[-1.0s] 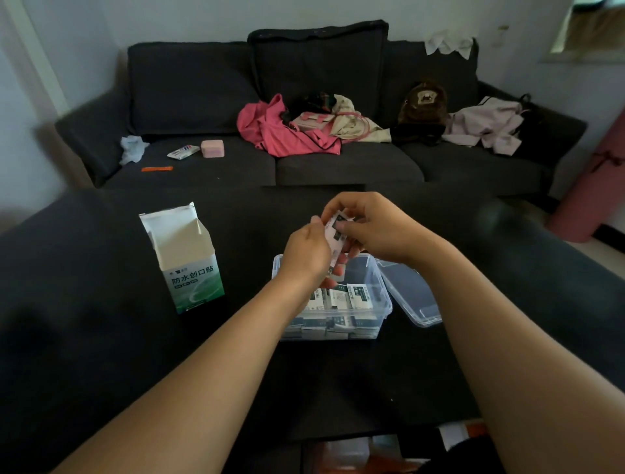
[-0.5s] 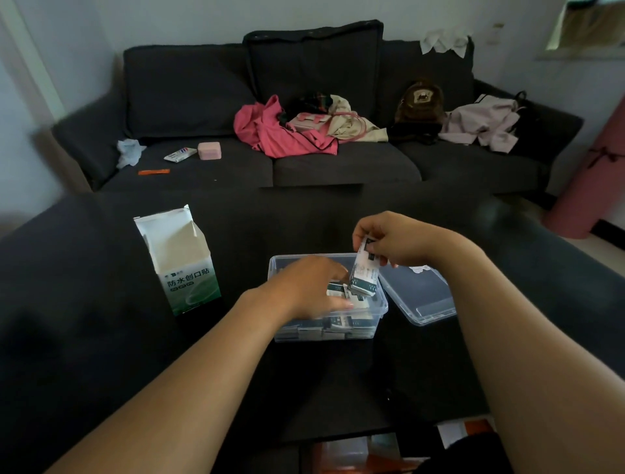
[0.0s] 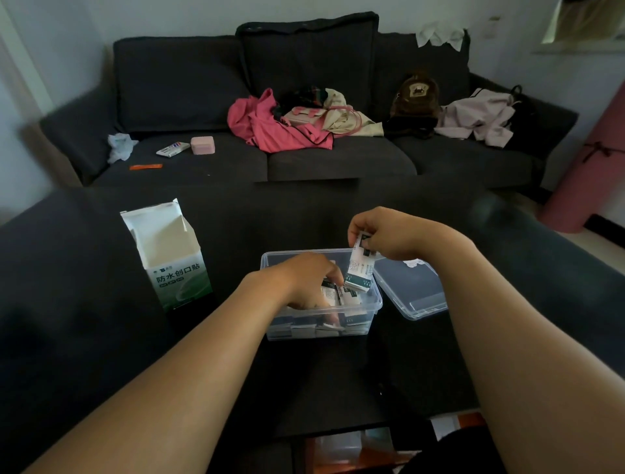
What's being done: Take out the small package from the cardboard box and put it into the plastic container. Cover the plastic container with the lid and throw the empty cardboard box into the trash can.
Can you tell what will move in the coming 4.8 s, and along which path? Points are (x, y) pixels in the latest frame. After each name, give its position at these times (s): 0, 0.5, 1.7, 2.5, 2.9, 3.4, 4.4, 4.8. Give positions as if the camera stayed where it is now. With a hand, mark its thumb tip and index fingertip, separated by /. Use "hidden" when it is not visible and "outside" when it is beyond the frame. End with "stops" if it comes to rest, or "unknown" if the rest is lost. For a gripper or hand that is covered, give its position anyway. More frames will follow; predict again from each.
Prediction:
small white and green bandage package: (360, 266) (355, 284) (349, 290) (343, 293) stops
clear plastic lid with sticker: (412, 285) (412, 285) (412, 285) (412, 285) (412, 285) (412, 285) (350, 210) (300, 241)
left hand: (337, 319)/(342, 280) (319, 303)/(338, 286) (324, 302)/(338, 281) (294, 307)/(313, 275) (298, 305)/(313, 276) (306, 257)/(311, 247) (272, 243)/(271, 234) (244, 195)/(264, 237)
right hand: (363, 243)/(352, 247) (355, 265)/(339, 273) (347, 289)/(332, 269) (332, 305)/(316, 278) (326, 306)/(311, 280) (338, 228)/(340, 225) (354, 238)/(369, 191) (331, 281)/(312, 220)

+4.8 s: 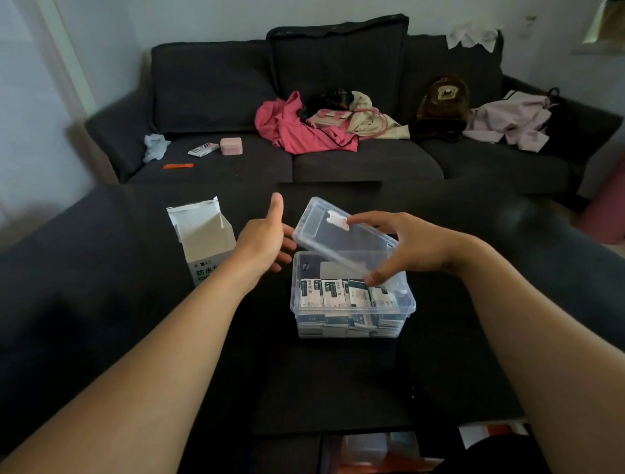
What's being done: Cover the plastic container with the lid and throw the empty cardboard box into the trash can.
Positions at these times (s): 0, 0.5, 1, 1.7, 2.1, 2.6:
clear plastic lid with sticker: (347, 240) (350, 280) (349, 280) (353, 280) (360, 273) hidden
white and green cardboard box: (206, 245) (206, 245) (206, 245) (206, 245) (203, 255) outside
left hand: (282, 195)/(298, 236) (301, 259)/(304, 261) (308, 276)/(294, 285) (302, 278)/(298, 270) (223, 229)/(231, 242) outside
right hand: (365, 281)/(346, 221) (372, 317)/(334, 258) (388, 278)/(401, 283) (388, 261)/(390, 261) (247, 258)/(238, 230) outside

